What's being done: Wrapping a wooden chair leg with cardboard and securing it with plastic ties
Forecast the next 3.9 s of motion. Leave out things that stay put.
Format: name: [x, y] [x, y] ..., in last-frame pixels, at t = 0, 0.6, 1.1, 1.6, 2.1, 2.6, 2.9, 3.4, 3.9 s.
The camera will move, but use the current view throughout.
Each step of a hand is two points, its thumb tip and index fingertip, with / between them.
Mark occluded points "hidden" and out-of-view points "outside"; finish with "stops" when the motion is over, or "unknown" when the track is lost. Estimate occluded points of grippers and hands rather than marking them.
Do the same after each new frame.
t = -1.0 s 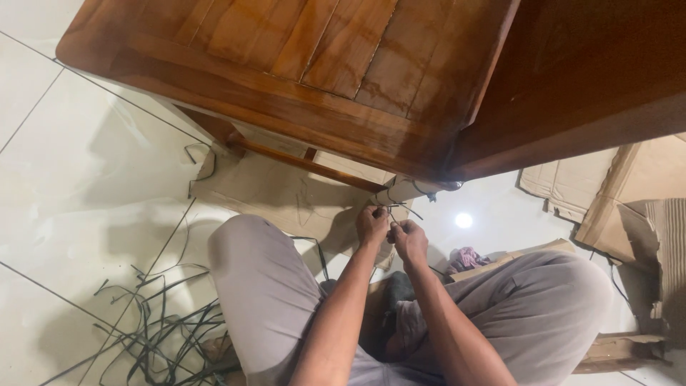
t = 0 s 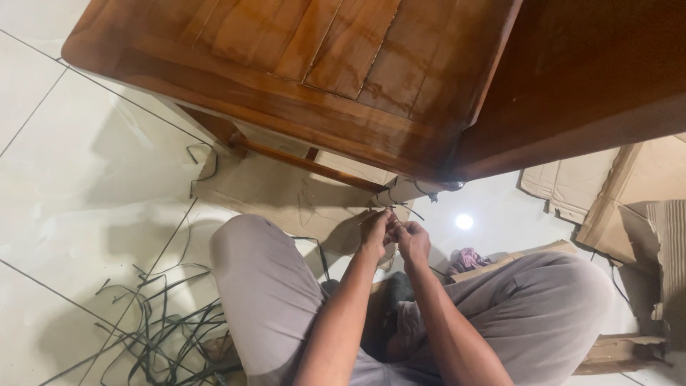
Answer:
left hand: [390, 211]/[392, 216] [383, 209]/[386, 212] [384, 210]/[387, 211] [387, 210]/[387, 211] [388, 210]/[390, 213] [390, 211]/[390, 213] [388, 211]/[388, 211] [385, 209]/[382, 209] [377, 209]/[374, 207]
right hand: [396, 224]/[395, 227] [399, 223]/[395, 228] [407, 219]/[415, 207] [395, 210]/[396, 212] [401, 207]/[400, 209] [399, 214]/[397, 218] [403, 208]/[400, 215] [406, 210]/[402, 217] [430, 211]/[424, 219]

